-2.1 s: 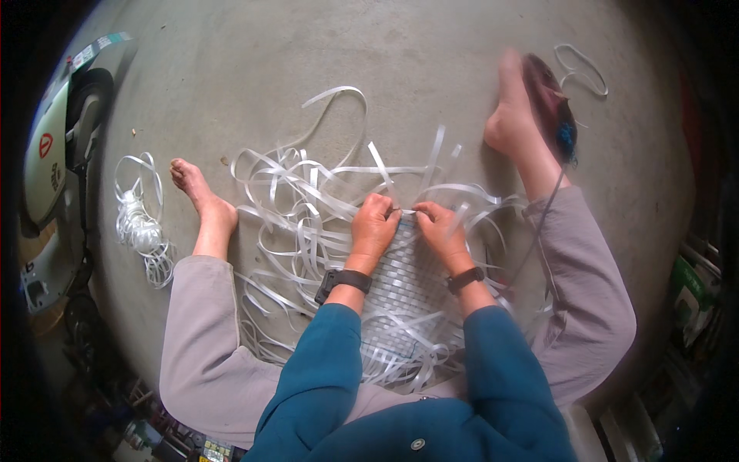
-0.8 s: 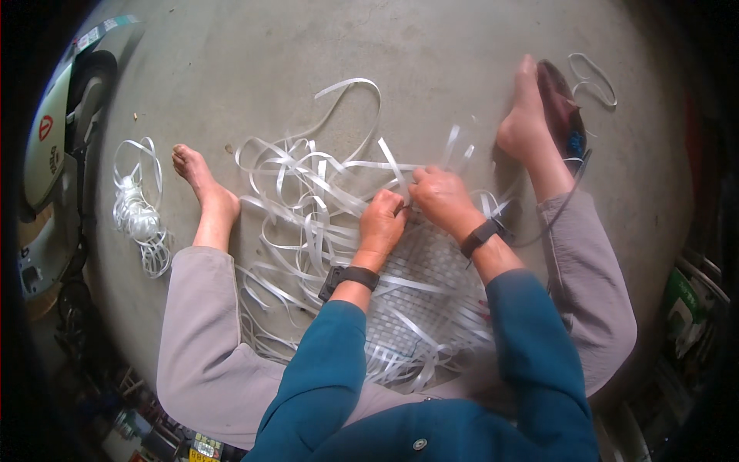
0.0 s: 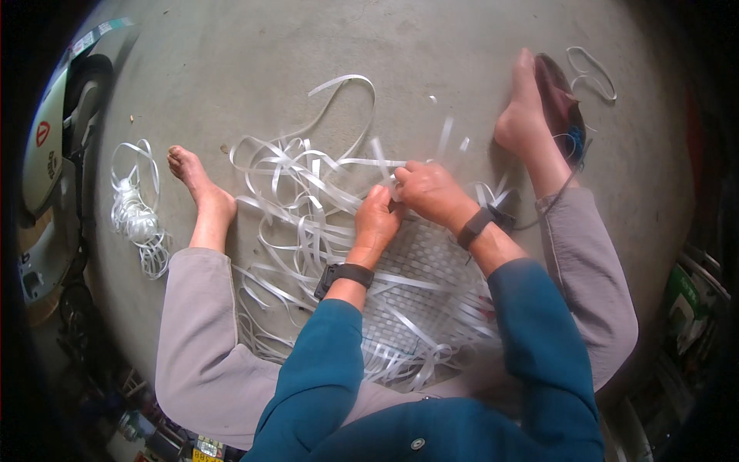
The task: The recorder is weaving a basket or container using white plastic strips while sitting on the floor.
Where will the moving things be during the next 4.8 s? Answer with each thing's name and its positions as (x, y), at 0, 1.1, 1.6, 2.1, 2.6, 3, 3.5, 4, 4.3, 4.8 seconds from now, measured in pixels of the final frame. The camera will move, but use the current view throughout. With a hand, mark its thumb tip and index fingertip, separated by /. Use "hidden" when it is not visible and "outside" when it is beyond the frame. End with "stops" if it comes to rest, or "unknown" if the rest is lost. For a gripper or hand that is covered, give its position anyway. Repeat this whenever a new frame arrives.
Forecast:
partly woven white plastic strip basket: (418, 292) (405, 295) (402, 296) (408, 293) (408, 295) (414, 294) (412, 296) (414, 294) (413, 297) (422, 293)
right hand: (411, 194)/(411, 195) (408, 236)/(409, 238) (402, 221)/(408, 226) (424, 213)/(424, 205) (423, 218)/(423, 211) (445, 205)/(448, 187) (402, 259)/(411, 252) (430, 257)/(435, 244) (508, 226)/(502, 228) (650, 146)/(676, 141)

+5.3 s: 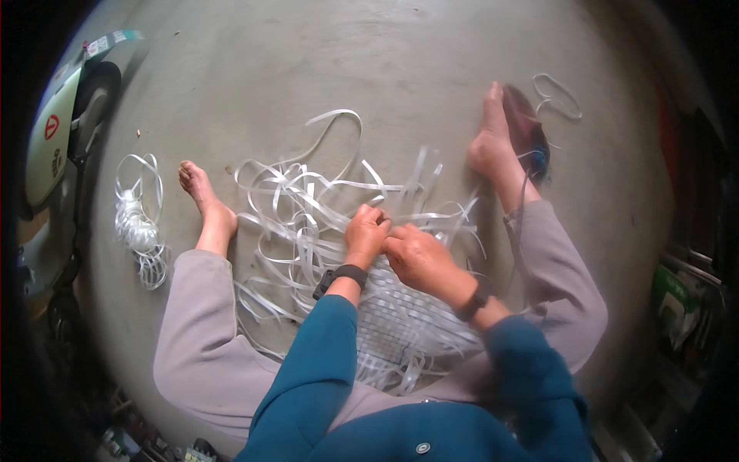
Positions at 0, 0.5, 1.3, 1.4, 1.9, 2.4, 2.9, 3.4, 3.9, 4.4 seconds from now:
right hand: (394, 255)/(389, 251) (417, 228)/(417, 216) (418, 226)/(416, 216) (421, 222)/(419, 211) (408, 216)/(406, 221) (413, 231)/(408, 237) (401, 244)/(398, 239) (414, 228)/(414, 228) (413, 231)/(415, 233) (413, 232)/(418, 233)

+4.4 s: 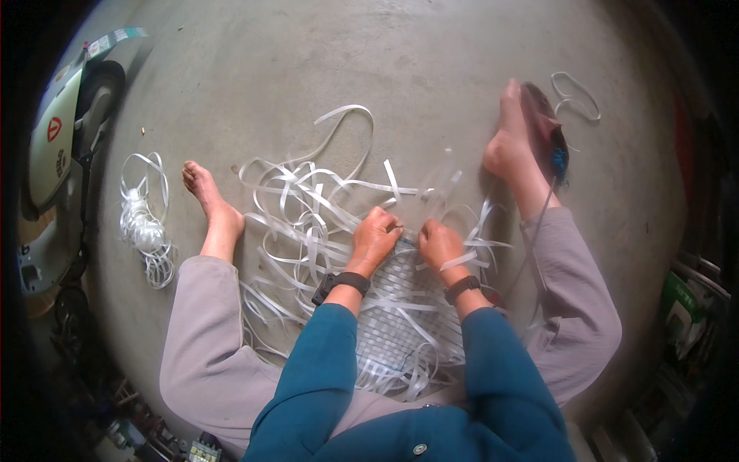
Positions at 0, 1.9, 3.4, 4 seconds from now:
partly woven white plastic strip basket: (406, 312) (414, 315) (422, 316) (423, 315)
left hand: (403, 231)/(398, 226) (412, 237)/(411, 230) (424, 238)/(418, 235) (424, 238)/(418, 235)
right hand: (424, 233)/(429, 234) (416, 236)/(422, 234) (437, 244)/(441, 245) (440, 246)/(445, 242)

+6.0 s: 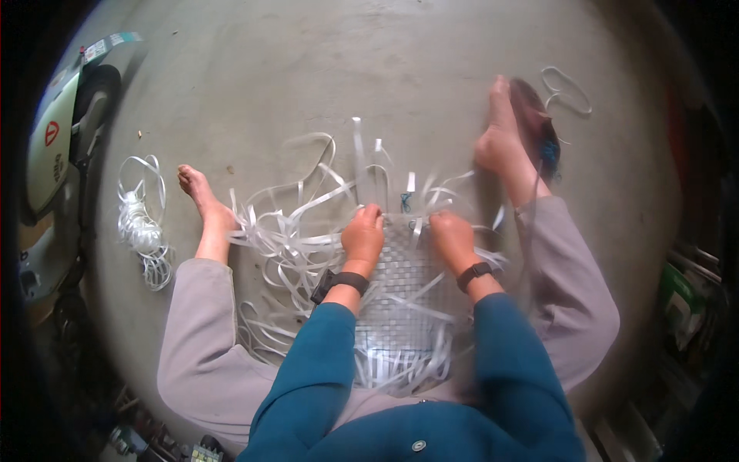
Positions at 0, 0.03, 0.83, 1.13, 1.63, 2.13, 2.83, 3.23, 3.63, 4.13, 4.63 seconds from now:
partly woven white plastic strip basket: (406, 291) (405, 290) (399, 273) (401, 274) (401, 277) (399, 279) (400, 276) (399, 278) (399, 277) (388, 284) (398, 280)
left hand: (385, 218)/(381, 216) (381, 216)/(377, 214) (353, 206)/(348, 203) (358, 205)/(353, 201) (359, 205)/(354, 201) unknown
right hand: (441, 226)/(439, 228) (436, 223)/(435, 224) (392, 206)/(390, 204) (384, 218)/(379, 206) (374, 198)/(370, 188) (358, 183)/(363, 180) (381, 191)/(382, 190) (392, 202)/(392, 207) (377, 217)/(377, 215) (352, 208)/(353, 208) (385, 210)/(384, 199)

